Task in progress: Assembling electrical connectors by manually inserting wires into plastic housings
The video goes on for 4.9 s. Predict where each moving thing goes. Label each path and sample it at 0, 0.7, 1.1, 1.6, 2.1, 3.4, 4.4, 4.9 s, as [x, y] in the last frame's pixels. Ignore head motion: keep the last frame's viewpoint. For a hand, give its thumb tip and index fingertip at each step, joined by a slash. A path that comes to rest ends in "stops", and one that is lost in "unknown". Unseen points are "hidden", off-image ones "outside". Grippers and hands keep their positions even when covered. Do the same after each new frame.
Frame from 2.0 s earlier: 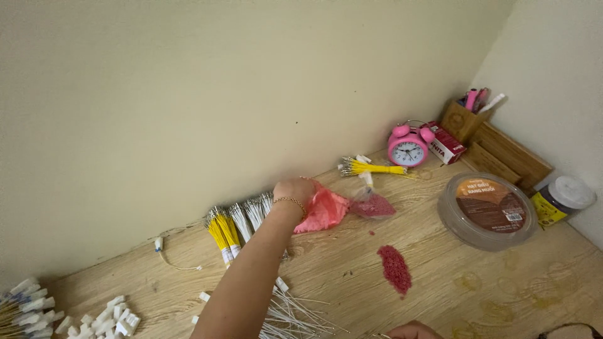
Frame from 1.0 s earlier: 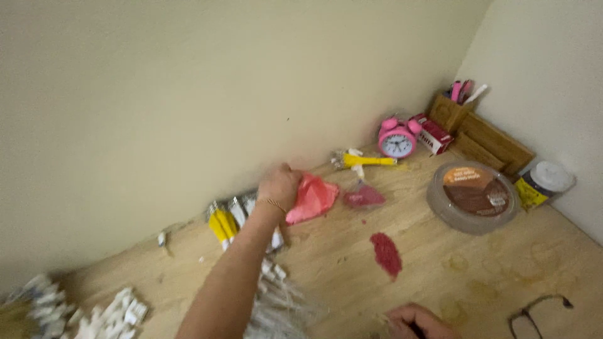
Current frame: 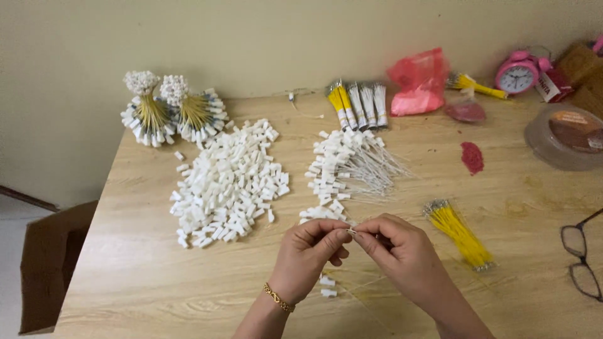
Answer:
yellow and white wire pair with blue-white connector: [356, 233] [333, 243] [341, 243] [327, 253] [320, 260] [323, 259] [318, 261] [325, 263]
left hand: [345, 233]/[349, 232] [276, 240]/[280, 239] [276, 246]/[280, 243] [322, 275]/[325, 257] [326, 269]/[331, 267] [296, 259]/[302, 260] [311, 262]/[315, 261] [319, 266]/[322, 261]
right hand: [358, 237]/[355, 234] [358, 250]/[347, 239] [362, 253]/[355, 235] [350, 257]/[349, 251] [351, 269]/[341, 273] [359, 266]/[356, 278] [336, 271]/[333, 250] [329, 266]/[328, 268]

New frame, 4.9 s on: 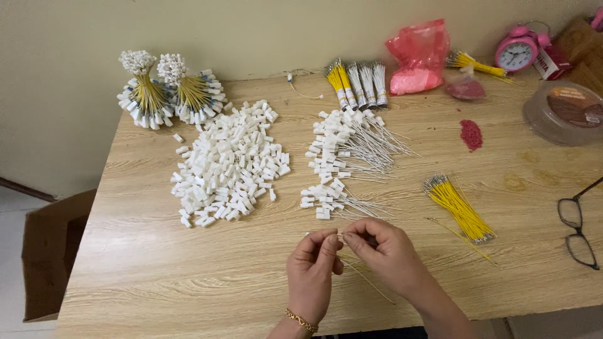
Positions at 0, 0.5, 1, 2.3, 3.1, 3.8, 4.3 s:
yellow and white wire pair with blue-white connector: [341, 235] [343, 240] [344, 245] [343, 251] [342, 253] [342, 256] [341, 258]
left hand: [335, 238]/[337, 234] [337, 241]/[340, 244] [340, 245]/[343, 244] [335, 254]/[340, 244] [336, 257]/[337, 245] [336, 259]/[337, 251] [337, 261]/[338, 253]
right hand: [346, 238]/[344, 240] [348, 241]/[347, 243] [354, 236]/[353, 240] [349, 250]/[350, 260] [349, 252]/[349, 262] [346, 253]/[348, 266] [343, 253]/[347, 267]

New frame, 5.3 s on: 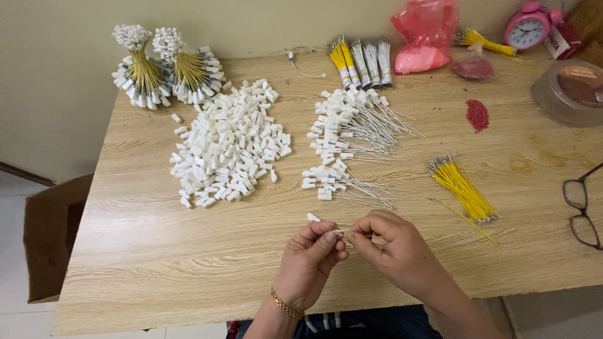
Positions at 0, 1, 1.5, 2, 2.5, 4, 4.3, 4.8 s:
yellow and white wire pair with blue-white connector: [344, 234] [345, 237] [345, 237] [341, 233] [340, 234] [341, 226] [337, 227] [352, 215]
left hand: [334, 236]/[333, 228] [336, 240]/[338, 231] [340, 239]/[341, 234] [333, 234]/[334, 230] [335, 235]/[335, 229] [337, 236]/[334, 227] [331, 230]/[334, 219] [298, 216]/[303, 210]
right hand: [352, 237]/[354, 241] [348, 236]/[356, 246] [348, 233]/[356, 241] [344, 236]/[348, 239] [343, 236]/[345, 239] [347, 232]/[351, 237] [343, 229]/[348, 235] [386, 222]/[373, 207]

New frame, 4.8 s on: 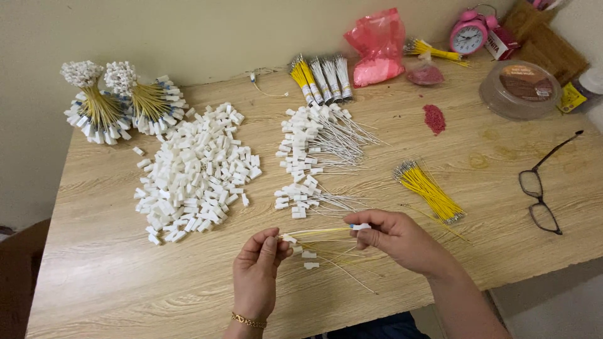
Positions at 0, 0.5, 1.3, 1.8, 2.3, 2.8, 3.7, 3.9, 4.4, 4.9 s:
yellow and white wire pair with blue-white connector: [325, 232] [324, 230] [316, 233] [306, 238] [311, 238] [331, 248] [305, 257] stops
left hand: [272, 240]/[276, 232] [270, 241]/[271, 231] [271, 245]/[272, 234] [262, 248]/[264, 239] [269, 247]/[271, 236] [291, 236]/[294, 234] [301, 258]/[292, 250] [302, 260]/[293, 252] [301, 262]/[294, 252] [303, 267]/[295, 252]
right hand: [358, 235]/[345, 221] [357, 236]/[354, 224] [365, 210]/[360, 201] [440, 135]/[443, 136] [441, 133]/[440, 136] [375, 203]/[372, 195] [309, 261]/[304, 258] [309, 261]/[304, 255] [307, 263]/[304, 262] [313, 263]/[310, 262]

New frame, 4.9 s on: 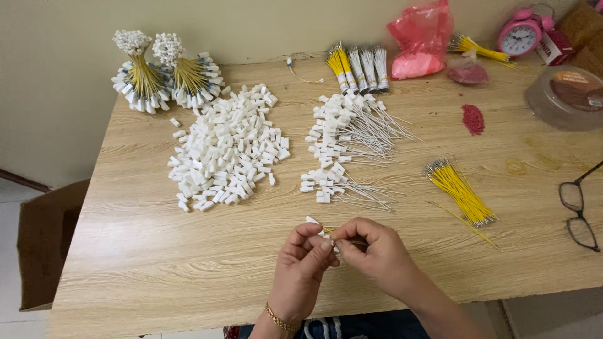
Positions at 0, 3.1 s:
right hand: [338, 243]/[335, 242] [340, 219]/[335, 214]

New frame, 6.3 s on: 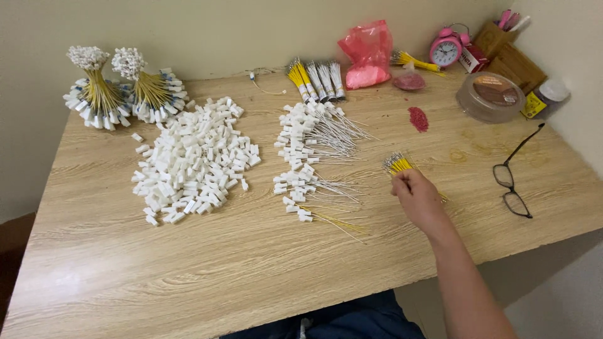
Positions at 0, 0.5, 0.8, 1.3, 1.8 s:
single yellow wire: hidden hidden [365, 185] [371, 211] hidden
right hand: [396, 181]/[395, 182] [391, 182]/[389, 175] [365, 187]/[363, 182] [375, 220]/[370, 216] [310, 225]/[308, 222]

